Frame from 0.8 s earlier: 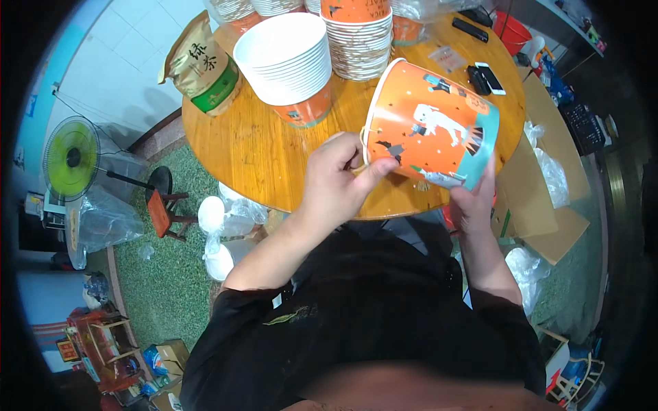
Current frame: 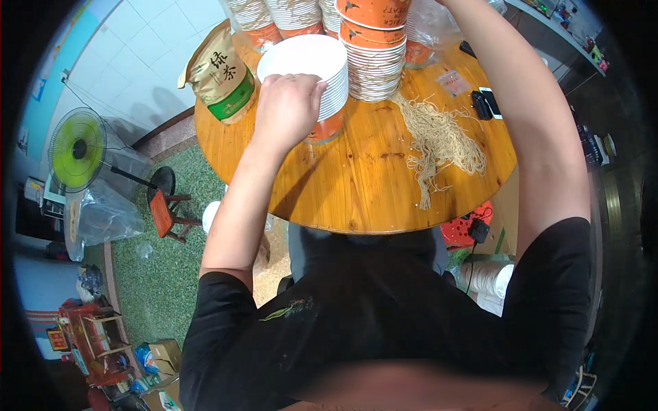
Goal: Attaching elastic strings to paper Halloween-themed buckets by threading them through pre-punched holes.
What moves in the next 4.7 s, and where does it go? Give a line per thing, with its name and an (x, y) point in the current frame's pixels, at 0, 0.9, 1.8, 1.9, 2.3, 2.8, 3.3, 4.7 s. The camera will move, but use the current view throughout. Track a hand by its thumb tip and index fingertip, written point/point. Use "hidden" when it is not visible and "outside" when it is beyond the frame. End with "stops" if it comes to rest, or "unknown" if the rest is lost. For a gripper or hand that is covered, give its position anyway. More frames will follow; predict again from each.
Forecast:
orange Halloween paper bucket: (302, 60) (288, 54) (354, 159) (338, 150) (330, 150) (334, 156) stops
beige elastic string: hidden hidden hidden hidden hidden hidden (414, 176) (384, 206)
left hand: (324, 84)/(316, 87) (294, 81)/(284, 74) (360, 192)/(352, 164) (345, 192)/(343, 175) (348, 191)/(349, 178) (366, 209)/(367, 201) (412, 190)/(410, 179) (374, 215)/(371, 214)
right hand: outside (309, 118)/(341, 63) (373, 210)/(389, 150) (393, 185)/(403, 156) (440, 165)/(441, 160) (419, 160)/(421, 159) (416, 184)/(418, 181) (391, 205)/(384, 191)

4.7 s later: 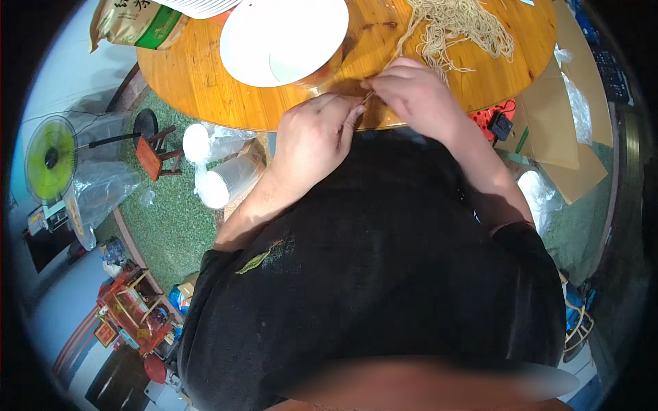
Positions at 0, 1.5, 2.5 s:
beige elastic string: (371, 94) (350, 135) (340, 67)
left hand: (357, 109)/(353, 107) (318, 81)/(306, 41) (336, 80)/(330, 61)
right hand: (383, 91)/(370, 73) (356, 82)/(361, 81) (346, 73)/(348, 72)

